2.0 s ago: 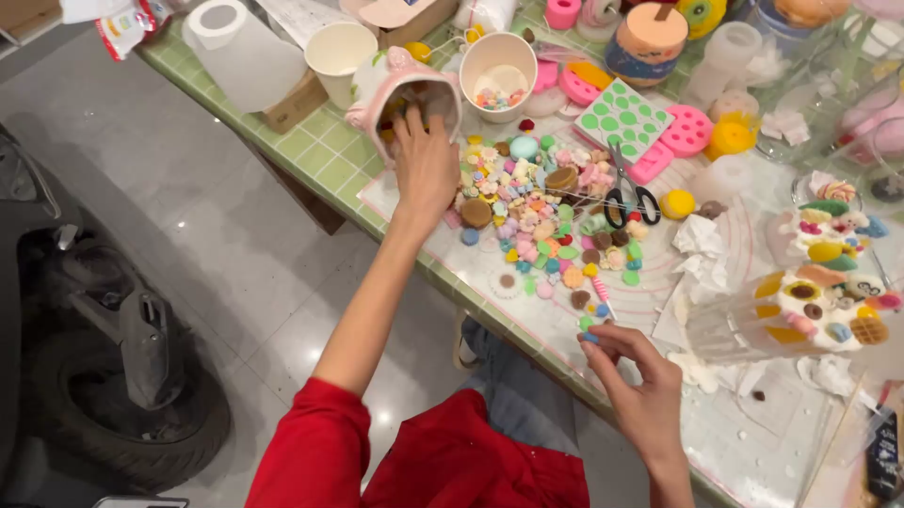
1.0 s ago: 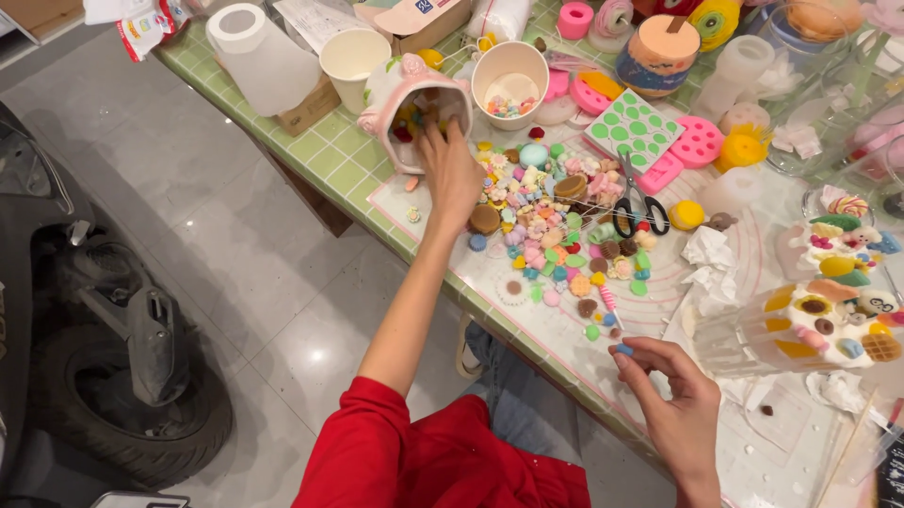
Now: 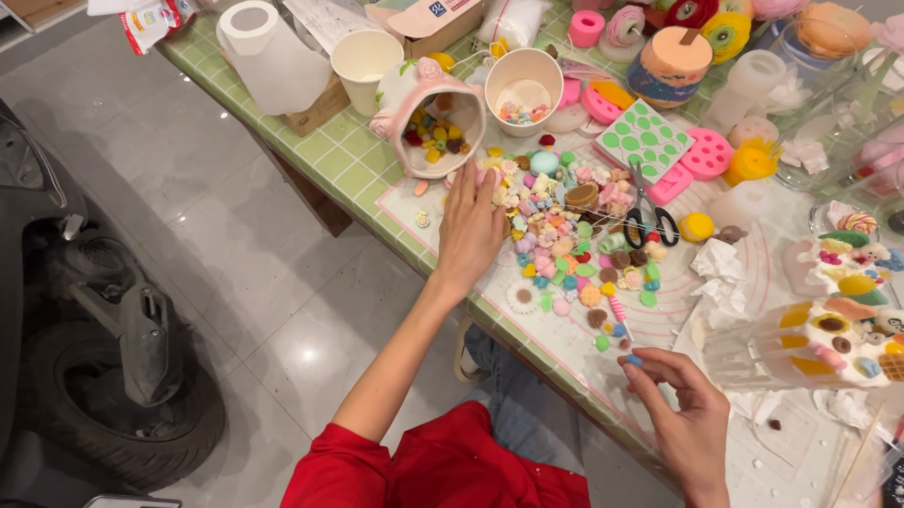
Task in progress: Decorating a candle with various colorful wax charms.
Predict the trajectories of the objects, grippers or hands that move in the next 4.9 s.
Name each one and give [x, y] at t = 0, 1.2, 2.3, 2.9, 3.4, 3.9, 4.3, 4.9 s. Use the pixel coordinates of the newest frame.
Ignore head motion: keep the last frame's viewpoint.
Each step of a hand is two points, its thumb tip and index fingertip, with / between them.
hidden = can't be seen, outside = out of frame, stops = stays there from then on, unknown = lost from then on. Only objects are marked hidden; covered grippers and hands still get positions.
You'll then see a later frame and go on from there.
small blue wax charm: [631, 360] [622, 338] hidden hidden hidden hidden hidden hidden
dark red berry wax charm: hidden hidden [660, 275] [864, 270] outside outside [903, 262] [711, 331]
left hand: [502, 209]/[489, 170] [478, 148]/[481, 135] [658, 276]/[663, 253] [852, 274]/[860, 238] outside outside [894, 268]/outside [706, 317]/[725, 304]
right hand: [631, 375]/[636, 353] [617, 349]/[626, 328] [658, 318]/[656, 300] [636, 345]/[643, 326] [637, 342]/[640, 325] [638, 342]/[641, 323] [661, 330]/[659, 313] [704, 334]/[698, 336]

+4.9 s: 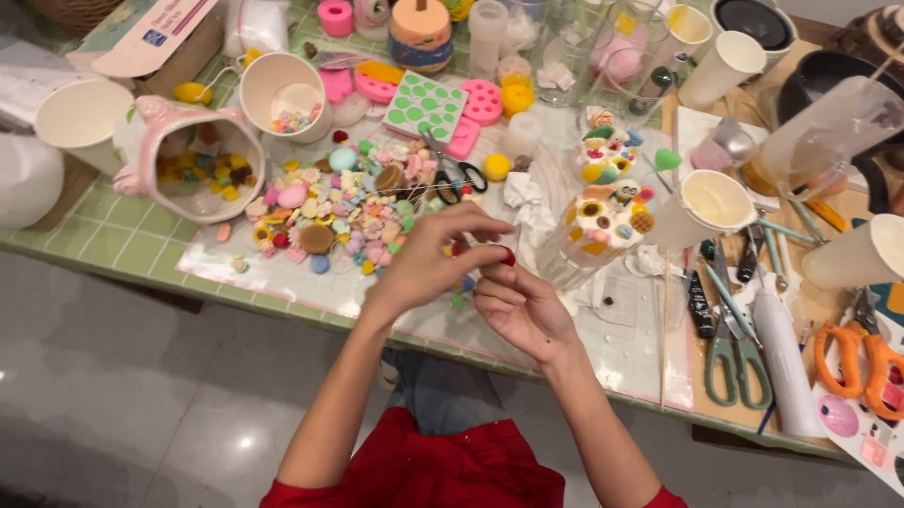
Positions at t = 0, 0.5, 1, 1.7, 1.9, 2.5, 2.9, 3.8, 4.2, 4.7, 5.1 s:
dark red berry wax charm: [506, 255] [490, 208] [489, 112] [565, 138] [607, 137] [608, 155] [609, 157] [615, 163] [616, 165] [616, 165] [610, 153]
left hand: [496, 245]/[507, 227] [486, 206]/[501, 194] [477, 106]/[479, 89] [564, 133]/[562, 113] [602, 131]/[608, 109] [604, 145]/[612, 126] [606, 150]/[613, 131] [609, 154]/[619, 139] [612, 156]/[621, 141] [610, 156]/[619, 142] [605, 148]/[613, 129]
right hand: [511, 258]/[504, 263] [469, 308]/[470, 291] [461, 318]/[462, 304] [465, 313]/[466, 300] stops

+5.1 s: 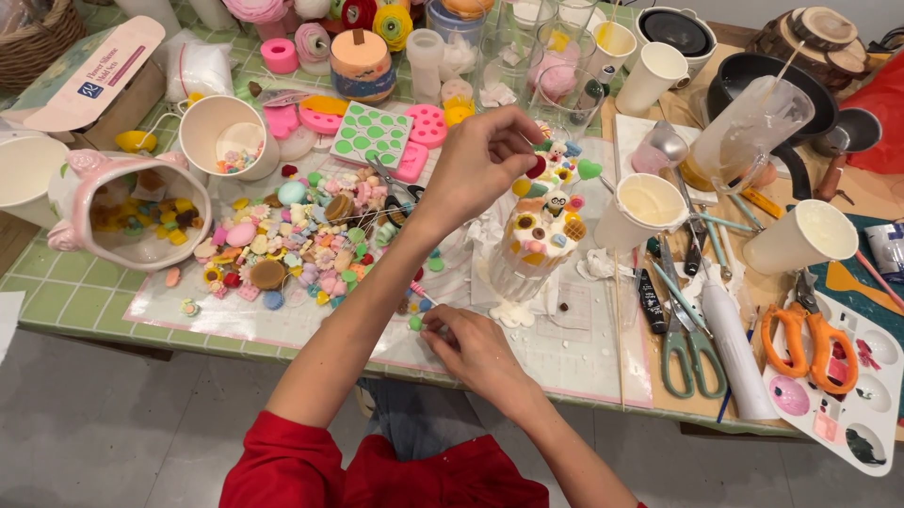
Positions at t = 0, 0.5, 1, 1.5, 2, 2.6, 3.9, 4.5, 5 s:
dark red berry wax charm: [535, 165] [531, 168] [441, 222] [361, 269] hidden hidden hidden hidden hidden
left hand: [530, 161]/[534, 143] [526, 161]/[529, 144] [369, 212]/[357, 199] [352, 273]/[346, 266] [353, 273]/[350, 265] [401, 267]/[397, 254] [514, 190]/[510, 187] stops
right hand: [427, 336]/[429, 322] [426, 336]/[428, 322] [426, 333]/[428, 323] [421, 340]/[428, 330] [421, 343]/[427, 332] [418, 351]/[425, 339] stops

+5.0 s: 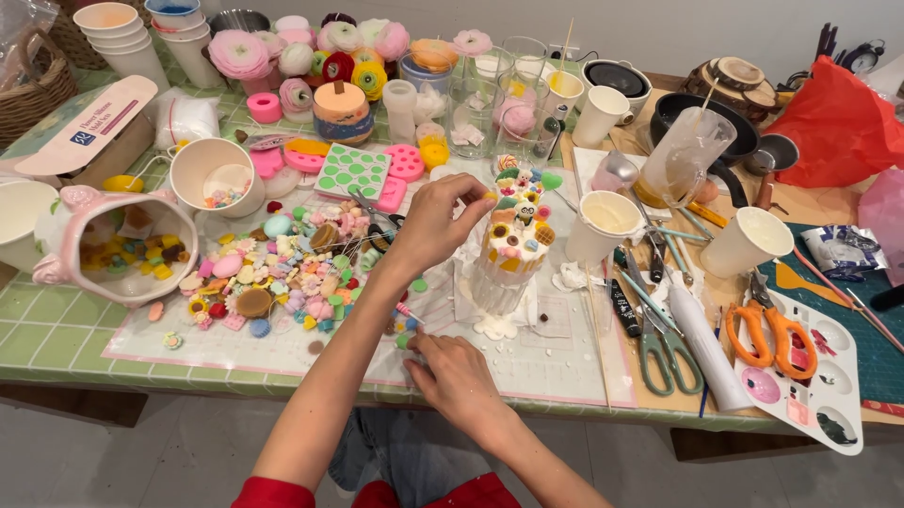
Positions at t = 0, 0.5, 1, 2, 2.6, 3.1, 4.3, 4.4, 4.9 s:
left hand: [490, 202]/[483, 200] [484, 197]/[487, 188] [486, 202]/[489, 195] [363, 293]/[355, 284] [419, 238]/[416, 232] [489, 195]/[486, 189] [492, 192]/[490, 187] [475, 192]/[475, 186] [389, 243]/[389, 236]
right hand: [411, 365]/[414, 346] [413, 365]/[414, 347] [412, 366]/[415, 347] [411, 358]/[415, 339] [512, 337]/[514, 326] [523, 341]/[526, 330] [514, 341]/[518, 332] [514, 342]/[516, 332] [507, 345]/[510, 336]

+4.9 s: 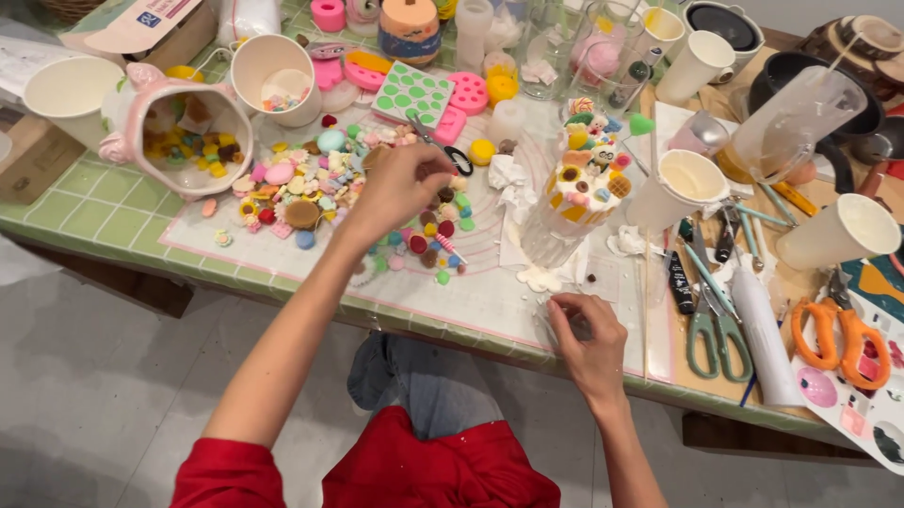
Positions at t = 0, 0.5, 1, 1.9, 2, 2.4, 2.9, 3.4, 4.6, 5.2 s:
yellow berry wax charm: [576, 137] [576, 137] [580, 137] [597, 95] [622, 92] [618, 126] [621, 135] [615, 143] [644, 147] [639, 149]
left hand: [445, 178]/[446, 171] [497, 160]/[495, 152] [580, 131]/[576, 126] [596, 94]/[589, 91] [621, 102]/[611, 98] [616, 120]/[610, 116] [619, 129]/[614, 124] [614, 135]/[613, 130] [615, 126]/[619, 122] [488, 193]/[493, 183]
right hand: [552, 306]/[557, 297] [552, 306]/[556, 299] [551, 307]/[556, 300] [581, 301]/[582, 290] [609, 289]/[608, 279] [601, 301]/[600, 293] [599, 300]/[596, 293] [598, 296]/[597, 289] [648, 157]/[639, 148] [641, 159]/[636, 150]

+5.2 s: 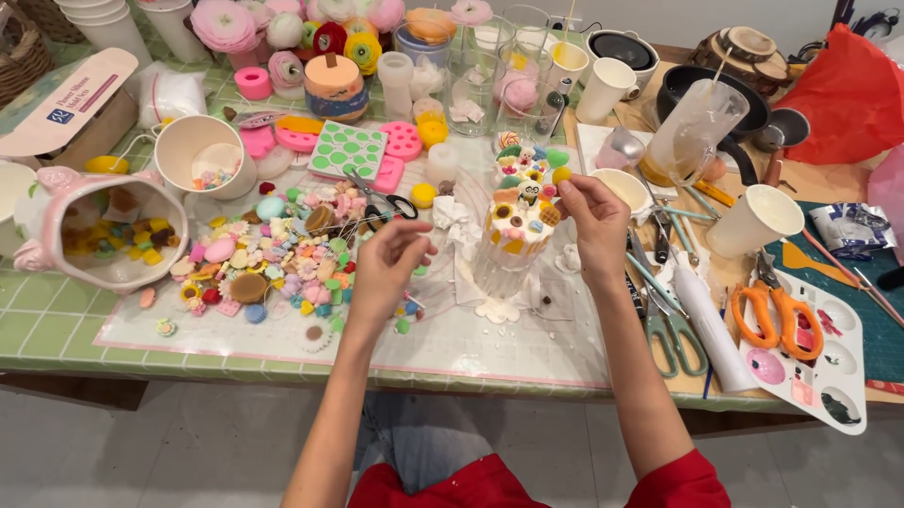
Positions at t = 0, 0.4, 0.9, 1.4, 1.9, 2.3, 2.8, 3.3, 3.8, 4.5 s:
yellow berry wax charm: [562, 176] [559, 174] [564, 172] [555, 169] [549, 173] stops
left hand: [427, 243]/[431, 231] [401, 260]/[399, 248] [409, 265]/[409, 254] [412, 267]/[412, 256] [413, 269]/[413, 258] [414, 271]/[414, 260] [415, 271]/[415, 260] [415, 271]/[415, 260] [413, 271]/[415, 260] [495, 277]/[446, 220]

